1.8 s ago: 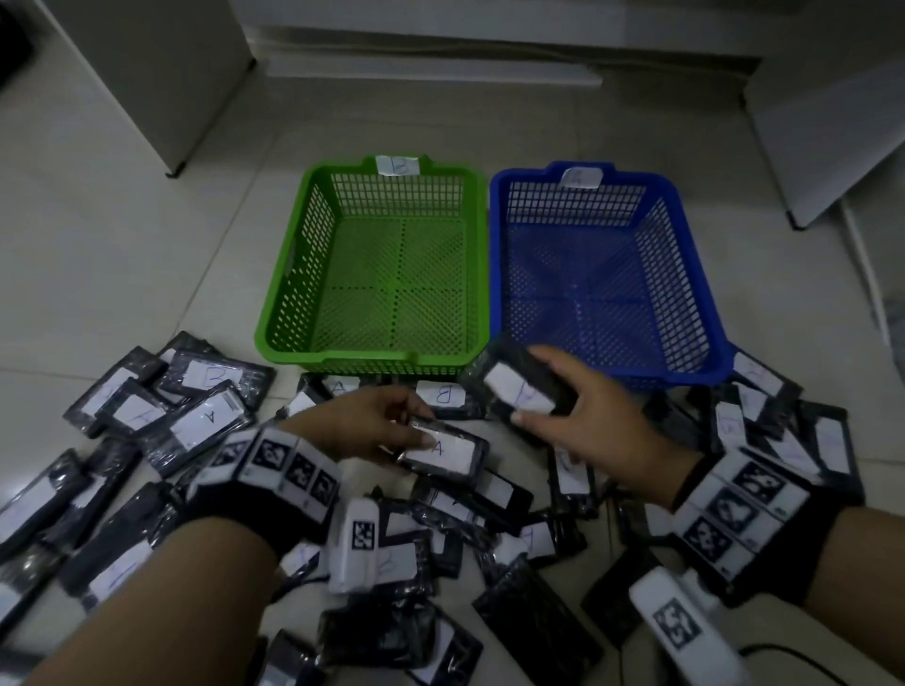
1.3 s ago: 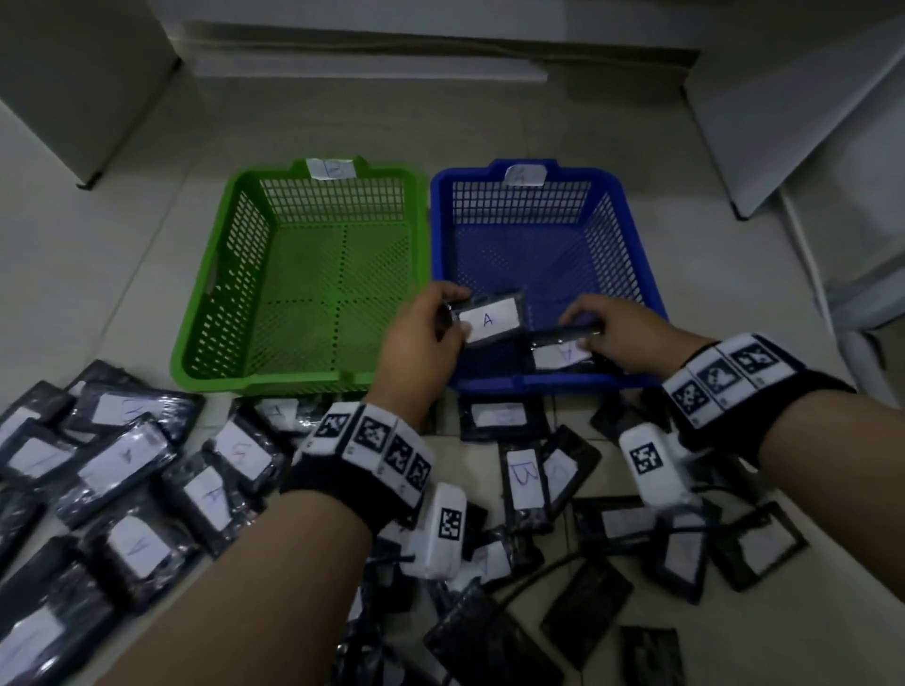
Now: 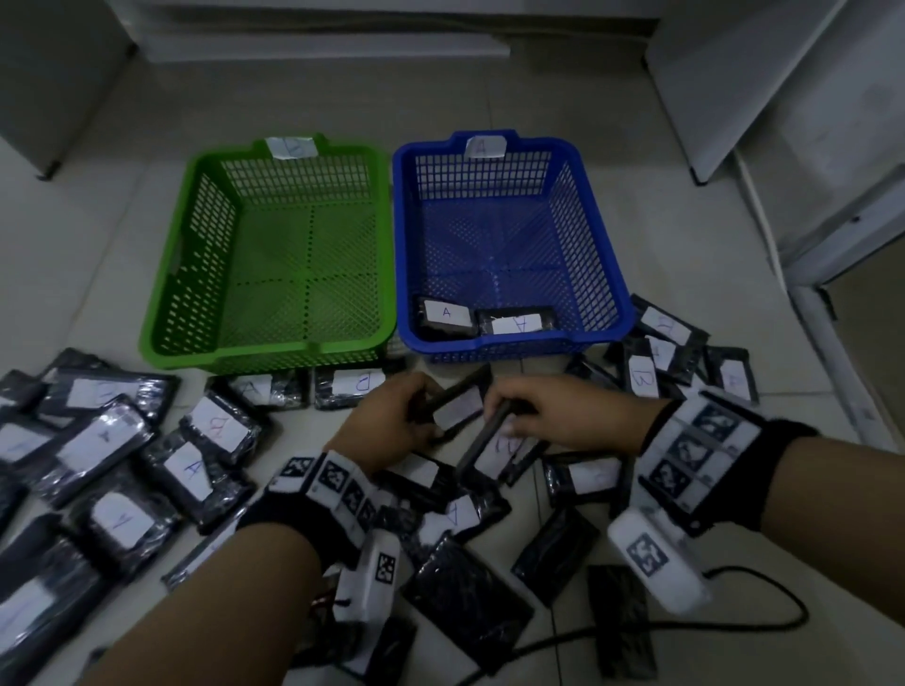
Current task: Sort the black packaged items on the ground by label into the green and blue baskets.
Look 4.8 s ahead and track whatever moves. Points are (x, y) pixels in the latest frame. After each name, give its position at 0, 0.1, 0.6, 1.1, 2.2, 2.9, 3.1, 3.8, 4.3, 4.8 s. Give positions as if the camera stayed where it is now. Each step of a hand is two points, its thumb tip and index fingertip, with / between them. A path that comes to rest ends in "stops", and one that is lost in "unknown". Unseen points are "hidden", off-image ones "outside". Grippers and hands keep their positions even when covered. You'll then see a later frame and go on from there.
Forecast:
black packet labeled B: (457, 406) (432, 401) (205, 295) (230, 320) (218, 338) hidden hidden hidden hidden hidden
black packet labeled B: (492, 441) (475, 417) (324, 278) (322, 328) (295, 331) hidden hidden hidden hidden hidden
black packet labeled B: (222, 424) (222, 424) (222, 424) (222, 424) (175, 371) (231, 328) stops
black packet labeled B: (353, 382) (353, 382) (353, 382) (353, 382) (306, 370) (318, 329) stops
black packet labeled A: (257, 388) (257, 388) (257, 388) (257, 388) (257, 388) (257, 388) (257, 388) (298, 414) (335, 391) (433, 293)
black packet labeled A: (414, 471) (414, 471) (414, 471) (414, 471) (414, 471) (414, 471) (414, 471) (404, 462) (425, 467) (525, 290)
left hand: (434, 432)/(439, 398) (423, 430)/(429, 402) (165, 307)/(131, 284) (206, 333)/(204, 303) (147, 355)/(153, 309) (205, 315)/(189, 288) (196, 334)/(185, 307) (284, 442)/(258, 416) (299, 390)/(308, 372) (419, 293)/(391, 279)
right hand: (499, 429)/(486, 419) (486, 404)/(474, 397) (358, 275)/(351, 256) (355, 324)/(338, 324) (314, 370)/(310, 351) (340, 314)/(323, 309) (341, 317)/(326, 313) (408, 481)/(411, 452) (422, 487)/(428, 462) (537, 290)/(526, 272)

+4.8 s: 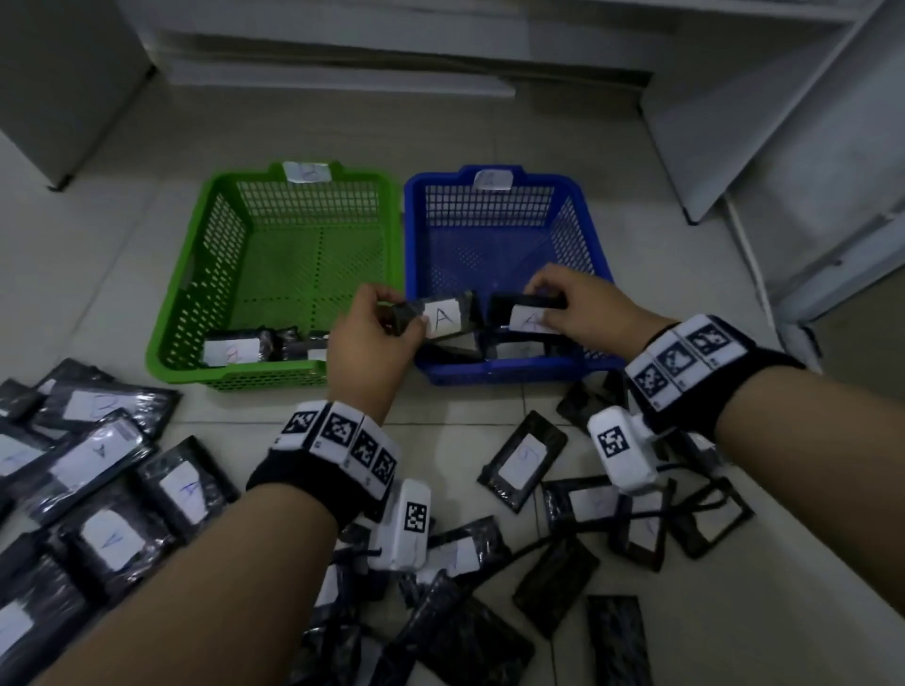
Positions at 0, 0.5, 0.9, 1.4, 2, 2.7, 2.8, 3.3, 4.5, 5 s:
black packet labeled A: (440, 317) (459, 338) stops
black packet labeled A: (529, 317) (536, 346) stops
black packet labeled B: (522, 460) (522, 460) (529, 458) (469, 429) (229, 317) (243, 333) stops
black packet labeled B: (587, 502) (587, 502) (582, 503) (532, 476) (331, 311) (339, 342) stops
black packet labeled A: (326, 541) (326, 541) (326, 541) (326, 541) (326, 541) (326, 541) (326, 541) (338, 488) (491, 305) (494, 317)
black packet labeled A: (383, 515) (383, 515) (383, 515) (383, 515) (383, 515) (383, 515) (383, 515) (379, 441) (550, 310) (560, 315)
left hand: (427, 316)/(401, 303) (447, 349)/(439, 319) (513, 483)/(498, 436) (454, 430)/(455, 414) (181, 324)/(192, 288) (258, 421)/(257, 405) (309, 512)/(310, 485) (314, 486)/(308, 477) (473, 328)/(478, 312) (593, 443)/(617, 413)
right hand: (540, 318)/(530, 300) (581, 342)/(555, 337) (597, 516)/(582, 468) (536, 481)/(529, 453) (350, 311)/(331, 288) (369, 414)/(348, 415) (374, 505)/(375, 470) (383, 472)/(385, 454) (594, 327)/(580, 307) (635, 530)/(650, 480)

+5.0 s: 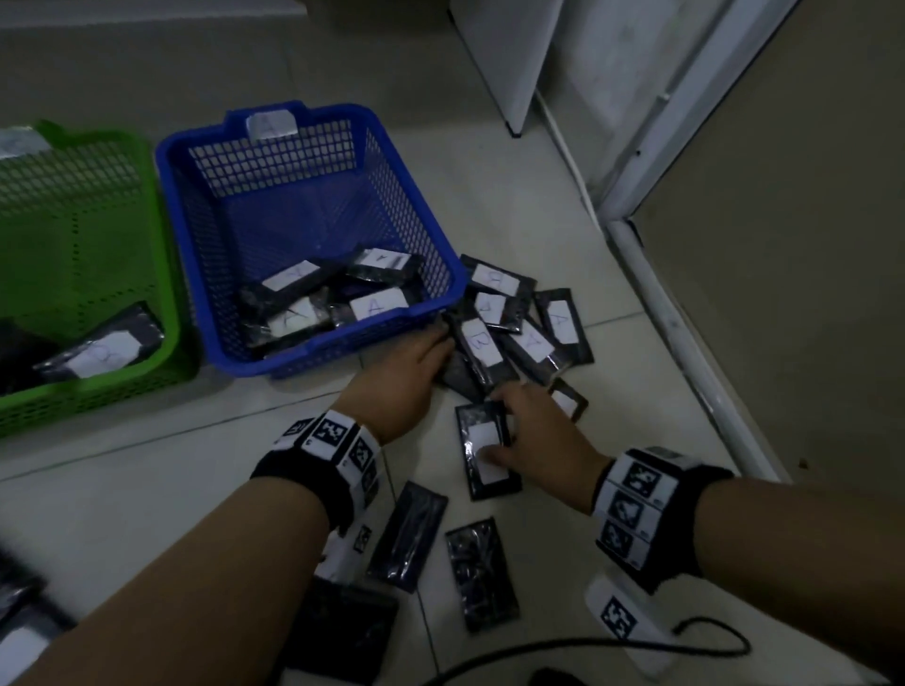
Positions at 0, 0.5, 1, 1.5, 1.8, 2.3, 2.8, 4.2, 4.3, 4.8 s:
black packet labeled A: (460, 375) (425, 395) (284, 250) (290, 281) (283, 287) stops
black packet labeled A: (486, 450) (501, 409) (380, 272) (288, 324) stops
black packet labeled B: (481, 344) (481, 344) (481, 344) (481, 344) (481, 344) (482, 381) (378, 373) (96, 318) stops
black packet labeled A: (533, 344) (533, 344) (533, 344) (533, 344) (533, 344) (524, 347) (471, 365) (364, 292) stops
black packet labeled A: (491, 307) (491, 307) (491, 307) (491, 307) (491, 307) (491, 307) (491, 307) (491, 307) (491, 307) (455, 361)
black packet labeled B: (564, 402) (564, 402) (564, 402) (564, 402) (564, 402) (564, 402) (564, 402) hidden hidden (526, 455)
left hand: (429, 385)/(450, 347) (400, 390)/(410, 384) (256, 268)/(248, 238) (275, 299)/(284, 275) (443, 345)/(457, 340) (471, 378)/(477, 351) (374, 361)/(392, 345) (295, 349)/(301, 339) (336, 366)/(343, 357) (480, 399)/(428, 340)
right hand: (481, 456)/(491, 404) (498, 378)/(483, 356) (415, 253)/(429, 233) (436, 272)/(404, 254) (534, 305)/(522, 301) (525, 370)/(538, 338) (480, 355)/(486, 356) (405, 328)/(381, 321) (432, 336)/(412, 329) (513, 493)/(532, 397)

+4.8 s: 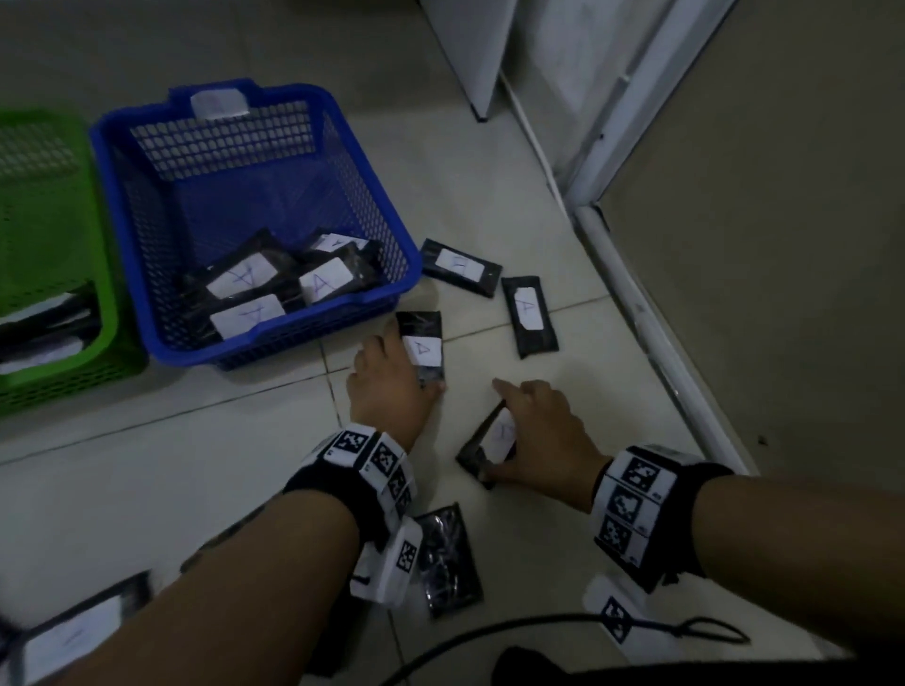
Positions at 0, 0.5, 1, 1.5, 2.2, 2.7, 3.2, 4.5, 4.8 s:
black packet labeled A: (420, 348) (421, 343) (141, 214) outside (192, 241) (209, 248) (226, 256) stops
black packet labeled B: (491, 440) (484, 418) (338, 336) (58, 282) (28, 344) (28, 344) (28, 344) (28, 344) hidden
black packet labeled B: (461, 266) (461, 266) (461, 266) (461, 266) (461, 266) (461, 266) (461, 265) outside (22, 334)
black packet labeled A: (529, 313) (529, 313) (529, 313) (529, 313) (529, 313) (528, 316) (527, 320) (195, 304) (196, 309)
left hand: (444, 385)/(391, 327) (416, 360)/(419, 332) (120, 234)/(88, 196) outside (164, 272)/(155, 251) (274, 277)/(288, 270) (459, 281)/(473, 236) outside outside
right hand: (478, 478)/(497, 382) (484, 388)/(471, 379) (350, 294)/(327, 291) (97, 260)/(83, 239) (301, 289)/(304, 288) (439, 274)/(428, 259) (522, 336)/(554, 312) (234, 276)/(201, 264) (232, 294)/(204, 269)

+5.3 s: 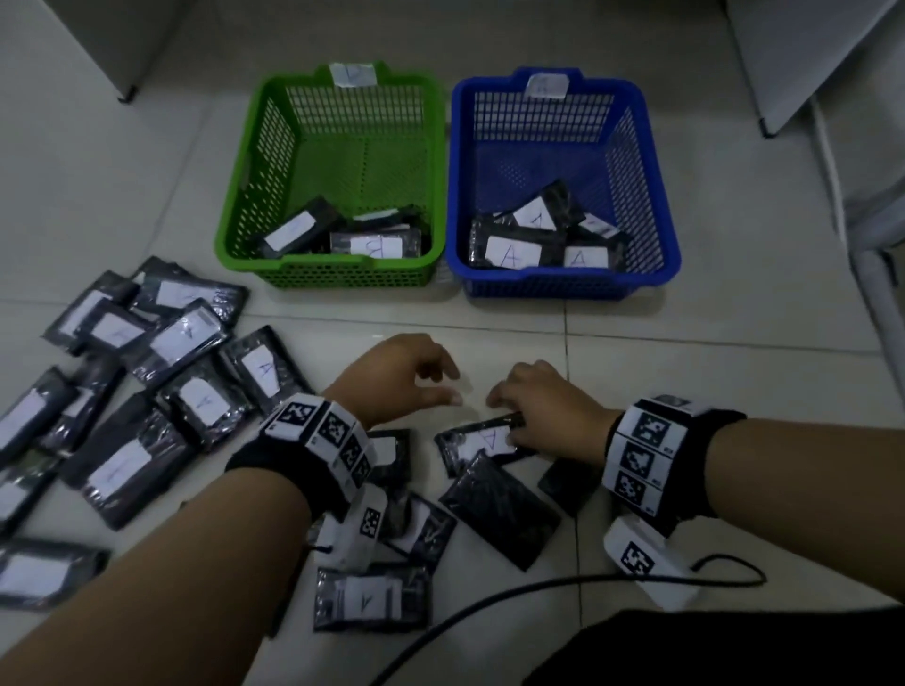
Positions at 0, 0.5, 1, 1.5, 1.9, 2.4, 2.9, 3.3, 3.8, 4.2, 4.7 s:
black packet labeled B: (386, 453) (363, 433) (356, 220) (380, 207) (393, 205) stops
black packet labeled A: (484, 443) (456, 399) (477, 219) (527, 183) (522, 191) stops
black packet labeled B: (570, 484) (570, 484) (570, 484) (570, 484) (570, 484) (579, 469) (571, 420) (524, 313) (455, 220) (383, 197) (323, 225)
shiny black packet labeled B: (638, 518) (638, 518) (638, 518) (638, 518) (638, 518) (638, 518) (635, 530) (595, 328) (551, 240) (478, 208) (388, 233)
left hand: (461, 393)/(457, 369) (373, 438)/(358, 420) (351, 241)/(348, 200) (364, 211)/(357, 195) (402, 238)/(409, 225) (571, 444)/(575, 407) (567, 429)/(573, 419) (499, 286)/(501, 312) (434, 222)/(440, 226) (374, 201)/(348, 192) (298, 246)/(290, 217)
right hand: (506, 432)/(488, 400) (474, 401)/(471, 376) (500, 231)/(510, 211) (550, 199)/(547, 190) (545, 218)/(528, 201) (627, 389)/(607, 384) (629, 531)/(636, 489) (602, 340)/(606, 322) (568, 249)/(580, 218) (500, 212)/(508, 180) (423, 234)/(413, 194)

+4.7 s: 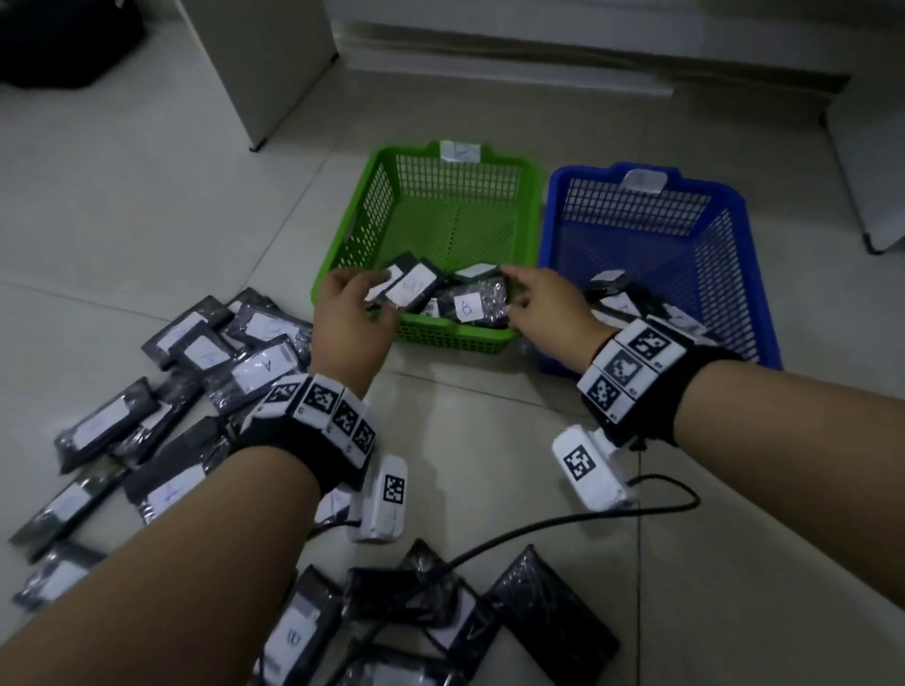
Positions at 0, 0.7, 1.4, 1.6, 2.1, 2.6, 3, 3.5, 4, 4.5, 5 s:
slim black packet labeled A: (400, 595) (431, 586) (403, 430) (401, 388) (447, 328) (599, 298) (587, 281) (577, 265) stops
large black packet labeled A: (553, 617) (553, 617) (521, 442) (500, 404) (526, 337) (674, 291) (645, 315) (647, 321) (647, 321) (647, 321) hidden
black packet with barcode label A: (400, 670) (400, 670) (400, 670) (400, 670) (400, 670) (400, 670) (400, 670) (400, 670) (408, 655) (434, 410) (585, 305)
black packet labeled A: (460, 620) (460, 620) (460, 620) (460, 620) (460, 620) (460, 620) (460, 620) (460, 620) (436, 603) (491, 384) (660, 294)
left hand: (389, 305)/(387, 277) (433, 623)/(437, 553) (392, 410)/(427, 417) (396, 395)/(409, 380) (442, 340)/(430, 308) (612, 318)/(589, 293) (570, 305)/(575, 286) (400, 516)/(396, 507) outside/(369, 622) (393, 420)/(387, 396) (568, 328)/(549, 305)
right hand: (509, 309)/(504, 270) (497, 516)/(486, 510) (494, 403)/(474, 409) (507, 360)/(481, 356) (536, 322)/(528, 306) (683, 307)/(686, 285) (677, 327)/(657, 303) (466, 520)/(444, 503) (440, 563)/(432, 520) (498, 364)/(496, 335) (671, 319)/(665, 299)

